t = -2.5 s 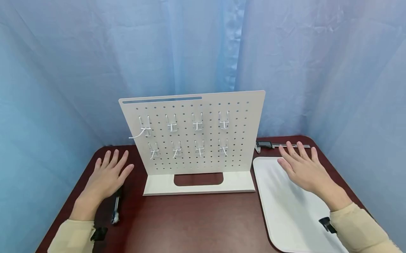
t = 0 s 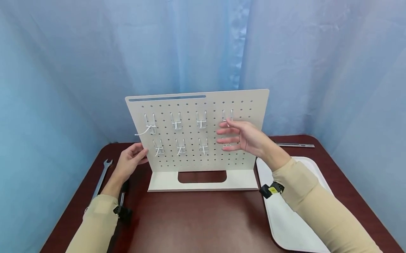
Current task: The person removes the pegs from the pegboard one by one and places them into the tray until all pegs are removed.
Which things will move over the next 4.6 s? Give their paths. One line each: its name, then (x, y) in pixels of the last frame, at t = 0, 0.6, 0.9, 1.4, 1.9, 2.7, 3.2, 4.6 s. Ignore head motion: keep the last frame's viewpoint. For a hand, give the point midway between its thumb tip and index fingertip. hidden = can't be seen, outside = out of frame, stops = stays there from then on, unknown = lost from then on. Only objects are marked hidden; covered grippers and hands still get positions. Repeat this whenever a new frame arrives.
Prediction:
short white wire peg: (228, 120) (228, 119) (231, 117) (237, 125) (268, 146) (276, 171) (271, 171) (265, 173)
right hand: (226, 123) (226, 123) (229, 121) (235, 131) (266, 153) (274, 173) (271, 173) (270, 166)

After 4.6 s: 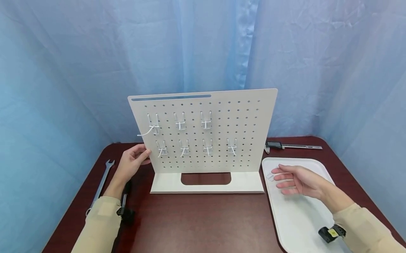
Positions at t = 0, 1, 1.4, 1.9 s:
right hand: (277, 169) (234, 138) (216, 128) (205, 126)

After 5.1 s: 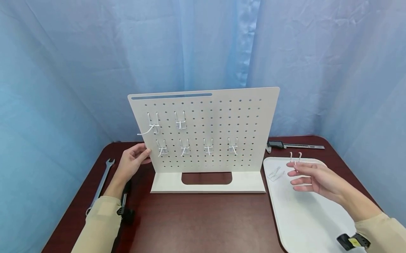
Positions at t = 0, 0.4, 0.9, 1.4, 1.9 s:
short white wire peg: (295, 162) (299, 173) (299, 176) stops
right hand: (293, 165) (298, 177) (298, 179) (296, 171) (264, 145)

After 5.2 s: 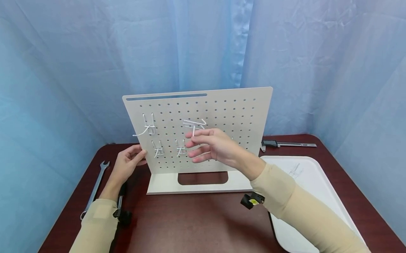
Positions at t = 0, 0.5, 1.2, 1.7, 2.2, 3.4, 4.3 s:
short white wire peg: (195, 125) (242, 137) (315, 163) (314, 177) (316, 173) (312, 178) (312, 178)
right hand: (192, 138) (241, 150) (313, 173) (320, 181) (322, 174) (310, 152) (213, 142)

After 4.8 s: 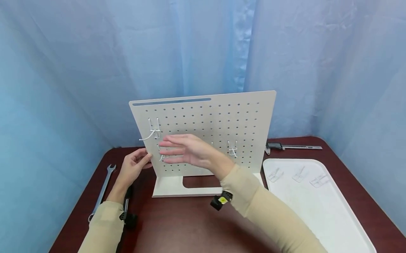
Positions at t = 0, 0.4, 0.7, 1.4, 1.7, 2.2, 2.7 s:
long white wire peg: (153, 131) (153, 132) (153, 132) (154, 131) (151, 131) (156, 132) (177, 131)
right hand: (169, 139) (153, 133) (149, 131) (149, 134) (149, 134) (154, 136) (175, 137)

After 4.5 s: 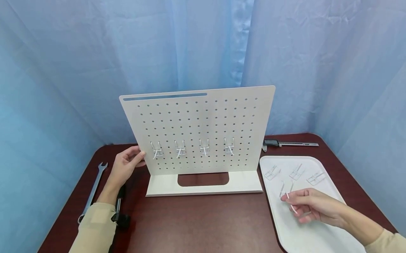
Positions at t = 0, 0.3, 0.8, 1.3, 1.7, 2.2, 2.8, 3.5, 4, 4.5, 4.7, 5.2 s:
long white wire peg: (287, 195) (287, 194) (284, 193) (267, 188) stops
short white wire peg: (229, 146) (229, 146) (229, 146) (229, 146) (229, 146) (230, 146) (230, 146) (237, 148) (258, 155) (286, 181) (294, 188) (295, 192)
right hand: (287, 199) (286, 198) (284, 197) (287, 189) (268, 159) (232, 149) (229, 150) (236, 153) (257, 160) (288, 183) (295, 190) (296, 192)

